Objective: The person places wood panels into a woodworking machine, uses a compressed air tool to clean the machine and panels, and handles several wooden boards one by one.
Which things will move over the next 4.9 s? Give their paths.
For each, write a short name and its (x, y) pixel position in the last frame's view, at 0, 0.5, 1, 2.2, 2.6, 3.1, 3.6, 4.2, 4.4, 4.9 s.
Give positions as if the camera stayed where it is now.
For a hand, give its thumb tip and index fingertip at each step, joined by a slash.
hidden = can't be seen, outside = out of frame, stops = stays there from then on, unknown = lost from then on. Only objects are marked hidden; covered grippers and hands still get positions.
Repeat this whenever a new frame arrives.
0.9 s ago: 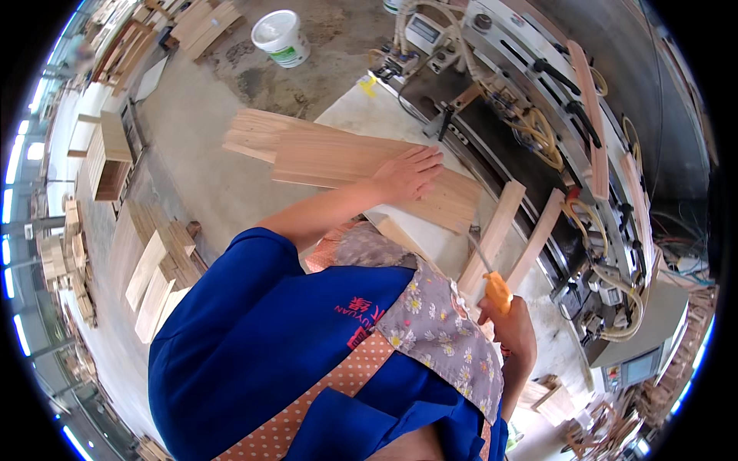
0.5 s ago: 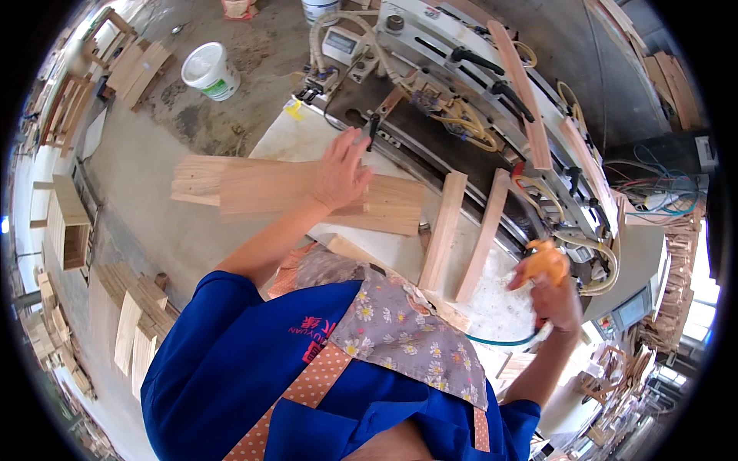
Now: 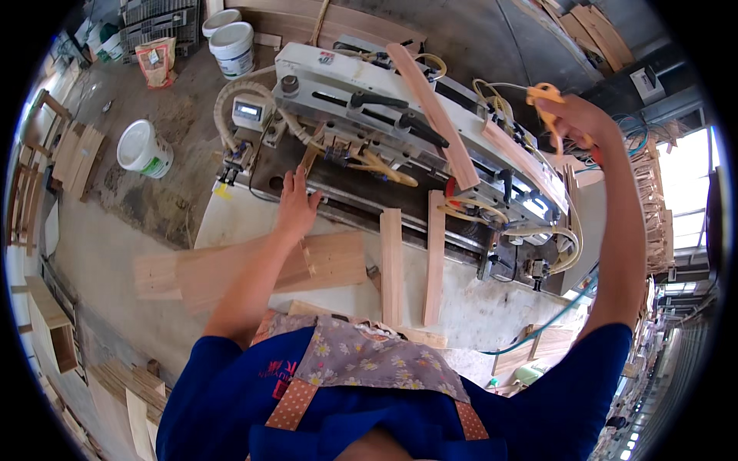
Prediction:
orange compressed air gun: (547, 101) (428, 60) (527, 116) hidden (560, 258) stops
wide wooden panel with notched end: (240, 273) (240, 273) (240, 273) (245, 257) (256, 256) (317, 240) (445, 257) (579, 92) (559, 80) (468, 45)
narrow reddish wooden strip: (435, 113) (435, 113) (435, 113) (435, 113) (435, 113) (435, 113) (435, 113) (452, 132) (449, 128) (429, 104)
left hand: (317, 192)/(297, 166) (310, 198)/(298, 173) (304, 197)/(297, 171) (193, 268)/(176, 269) (197, 283)/(202, 285) (221, 247)/(229, 246) (336, 193)/(346, 208) (401, 85)/(424, 76) (391, 91)/(403, 87) (457, 44)/(458, 25)
right hand: (540, 100)/(555, 127) (420, 72)/(447, 90) (515, 124)/(539, 135) (512, 206)/(513, 194) (374, 236)/(368, 223) (398, 251)/(397, 220) (505, 256)/(483, 215) (599, 119)/(597, 109) (571, 94)/(569, 89) (480, 63)/(479, 63)

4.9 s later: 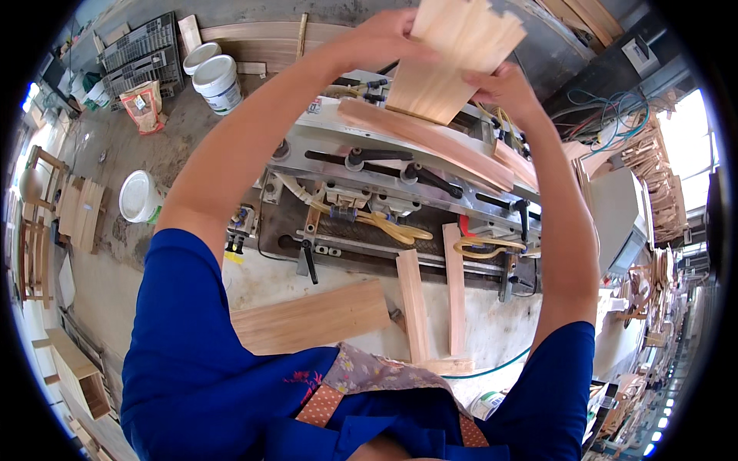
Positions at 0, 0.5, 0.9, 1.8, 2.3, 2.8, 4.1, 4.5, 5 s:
wide wooden panel with notched end: (450, 58) (407, 74) (403, 74) (408, 74) (404, 74) (401, 74) (400, 72) (423, 76) (413, 76)
narrow reddish wooden strip: (429, 141) (429, 141) (429, 141) (426, 135) (537, 92) (482, 59) (451, 81) (450, 93) (442, 90)
left hand: (437, 61)/(435, 37) (397, 85)/(400, 70) (391, 83)/(392, 64) (391, 85)/(393, 74) (391, 84)/(389, 72) (388, 84)/(387, 74) (314, 77)/(313, 63) (221, 239)/(232, 244) (224, 247)/(240, 254)
right hand: (466, 76)/(465, 74) (421, 96)/(422, 98) (416, 97)/(417, 93) (501, 180)/(502, 156) (616, 63)/(616, 42) (501, 54)/(492, 39) (442, 100)/(439, 81) (453, 102)/(450, 88) (454, 73)/(450, 57)

